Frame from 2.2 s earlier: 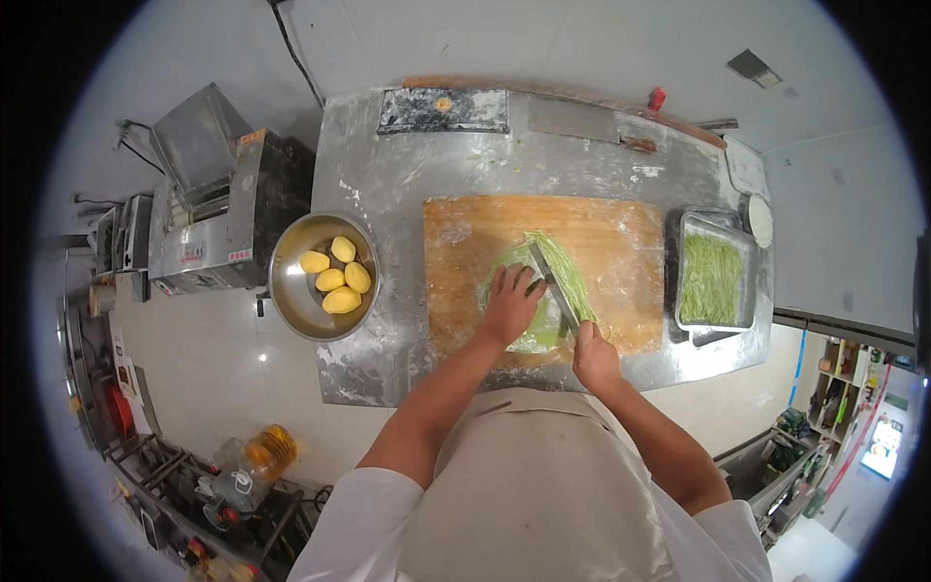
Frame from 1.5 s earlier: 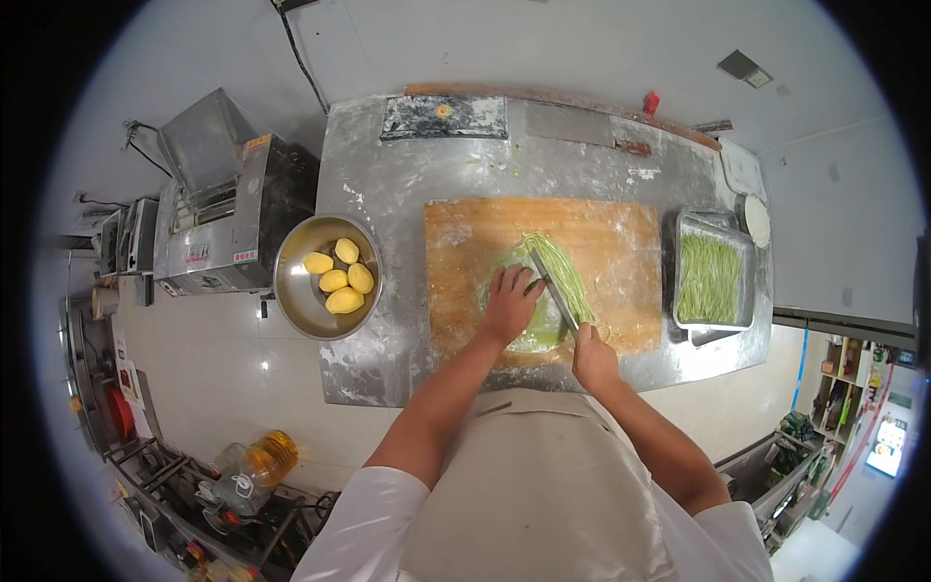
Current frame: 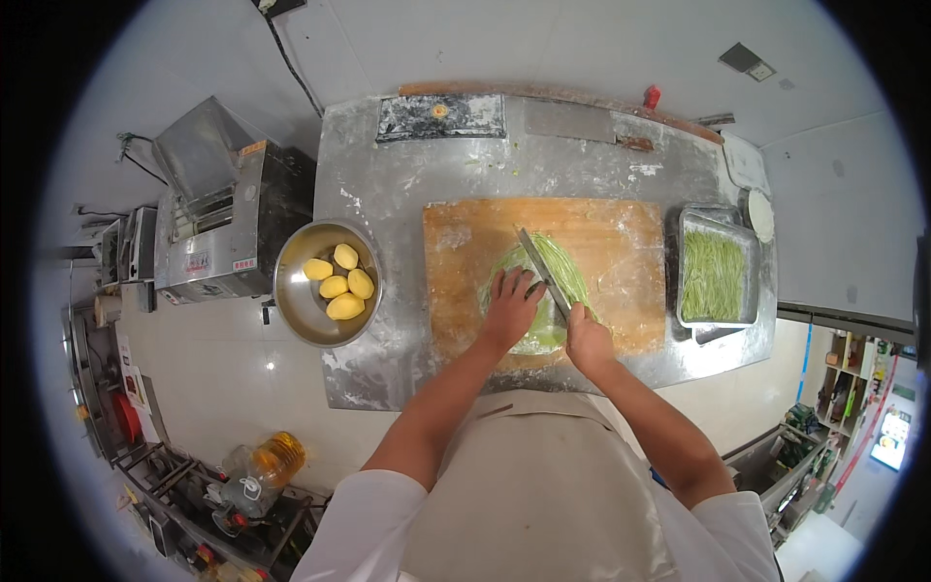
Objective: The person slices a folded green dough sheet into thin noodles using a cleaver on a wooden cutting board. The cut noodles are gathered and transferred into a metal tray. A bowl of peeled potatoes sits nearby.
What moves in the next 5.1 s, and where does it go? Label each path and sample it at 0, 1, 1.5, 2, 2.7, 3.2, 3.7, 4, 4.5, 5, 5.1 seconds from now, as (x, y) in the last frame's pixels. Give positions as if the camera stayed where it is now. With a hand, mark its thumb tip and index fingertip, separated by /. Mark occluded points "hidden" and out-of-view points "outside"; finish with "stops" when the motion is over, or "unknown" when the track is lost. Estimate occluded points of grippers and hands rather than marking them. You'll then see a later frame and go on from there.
steel cleaver: (545, 274) (553, 287) (549, 279) (559, 288) (554, 295) (550, 284) (554, 285) stops

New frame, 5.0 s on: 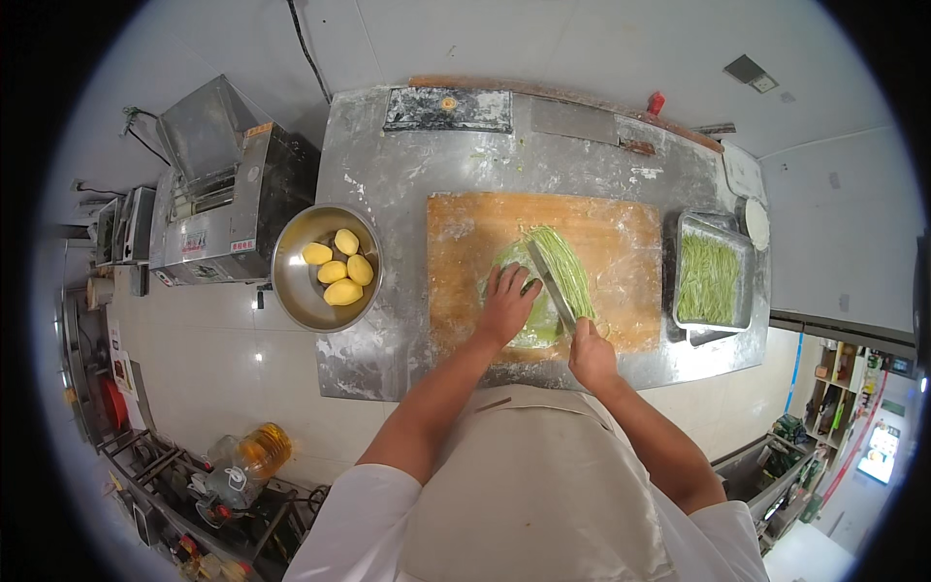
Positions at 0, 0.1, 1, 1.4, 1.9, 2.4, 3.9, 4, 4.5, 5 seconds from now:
steel cleaver: (553, 285) (552, 287) (543, 276) (547, 282) (558, 282) (540, 276) (538, 273) (542, 276) (556, 285) (542, 286)
right hand: (578, 342)/(582, 333) (577, 344)/(581, 335) (567, 334)/(572, 324) (573, 341)/(575, 325) (576, 341)/(582, 330) (567, 338)/(570, 326) (564, 333)/(567, 321) (569, 336)/(572, 325) (573, 344)/(579, 333) (567, 344)/(570, 331)

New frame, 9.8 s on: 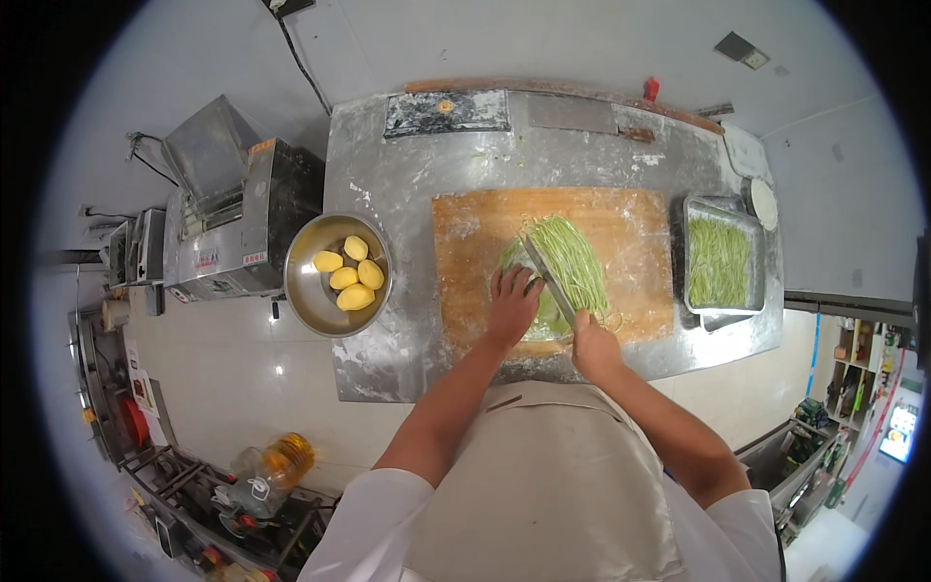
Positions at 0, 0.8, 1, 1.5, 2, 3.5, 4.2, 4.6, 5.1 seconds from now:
steel cleaver: (551, 282) (636, 249) (629, 238) (625, 239) stops
left hand: (535, 294)/(540, 282) (537, 289)/(541, 278) (567, 313)/(565, 306) (586, 340)/(582, 336) (599, 272)/(594, 271) (554, 309)/(555, 310) (604, 304)/(606, 303) (596, 292)/(601, 294) (587, 289)/(592, 291)
right hand: (581, 340)/(582, 326) (649, 306)/(653, 282) (640, 295)/(644, 271) (635, 306)/(632, 278) (608, 333)/(603, 319) (615, 318)/(613, 312) (607, 276)/(598, 271) (608, 309)/(601, 311) (614, 314)/(605, 321)

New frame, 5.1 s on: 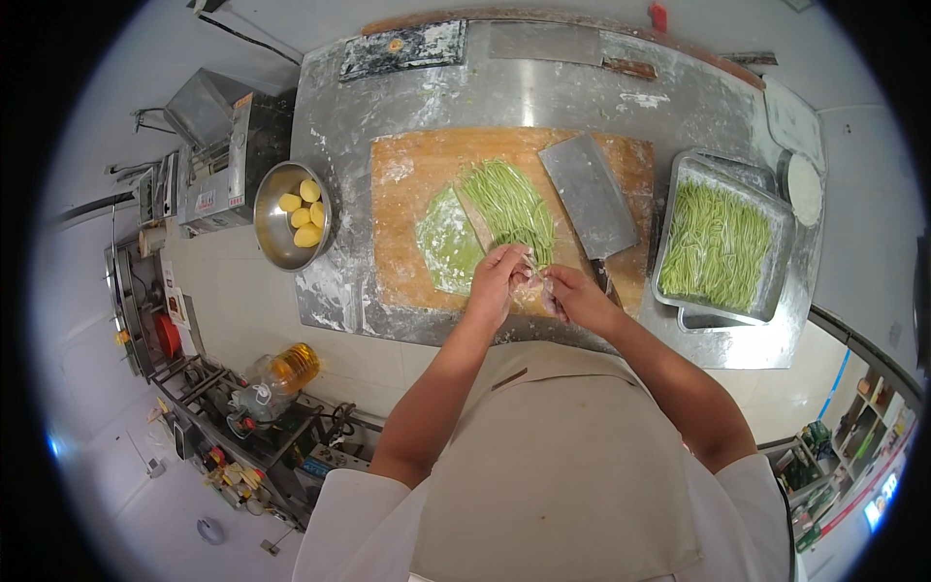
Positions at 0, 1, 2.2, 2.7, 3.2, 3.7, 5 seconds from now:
bunch of cut green noodles: (512, 212) (512, 212) (511, 214) (510, 225) (577, 237) (765, 262) (751, 258)
left hand: (518, 248)/(527, 251) (524, 270)/(529, 262) (508, 234)/(504, 233) (510, 238)/(511, 229) (576, 245)/(575, 226) (757, 268)/(748, 257) (451, 266)/(452, 260)
right hand: (549, 282)/(537, 287) (553, 267)/(554, 264) (542, 224)/(544, 208) (521, 236)/(510, 233) (589, 246)/(579, 226) (769, 270)/(771, 256) (599, 283)/(604, 249)

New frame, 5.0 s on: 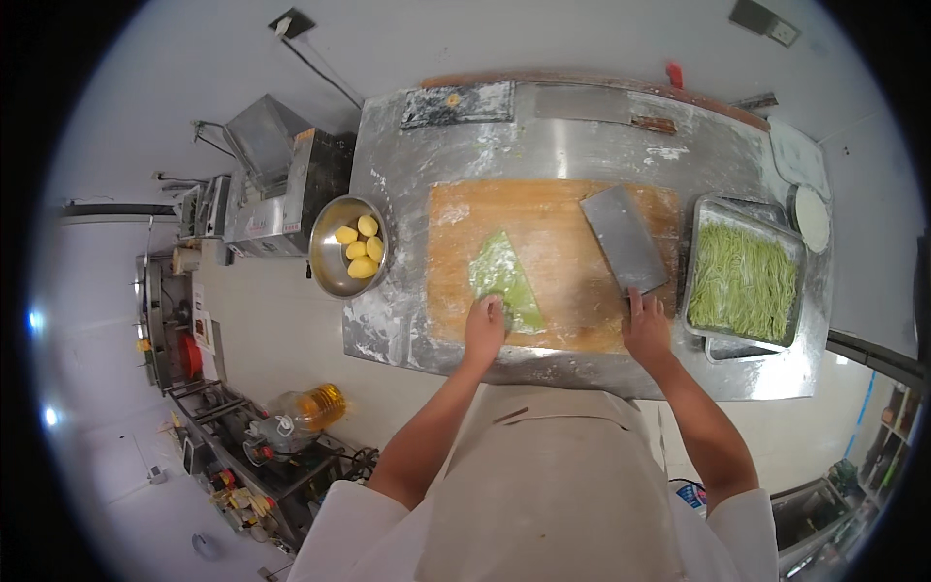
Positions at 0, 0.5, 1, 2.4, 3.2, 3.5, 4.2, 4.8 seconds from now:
steel cleaver: (626, 243) (569, 262) (529, 275) (520, 270) (523, 283) (520, 270) (525, 279) (522, 269)
left hand: (497, 305)/(498, 300) (507, 284)/(512, 266) stops
right hand: (633, 320)/(637, 288) (593, 324)/(599, 317) (553, 334)/(560, 330) (544, 328)/(552, 328) (549, 345)/(558, 345) (544, 335)/(554, 333) (550, 341)/(560, 339) (544, 329)/(554, 327)

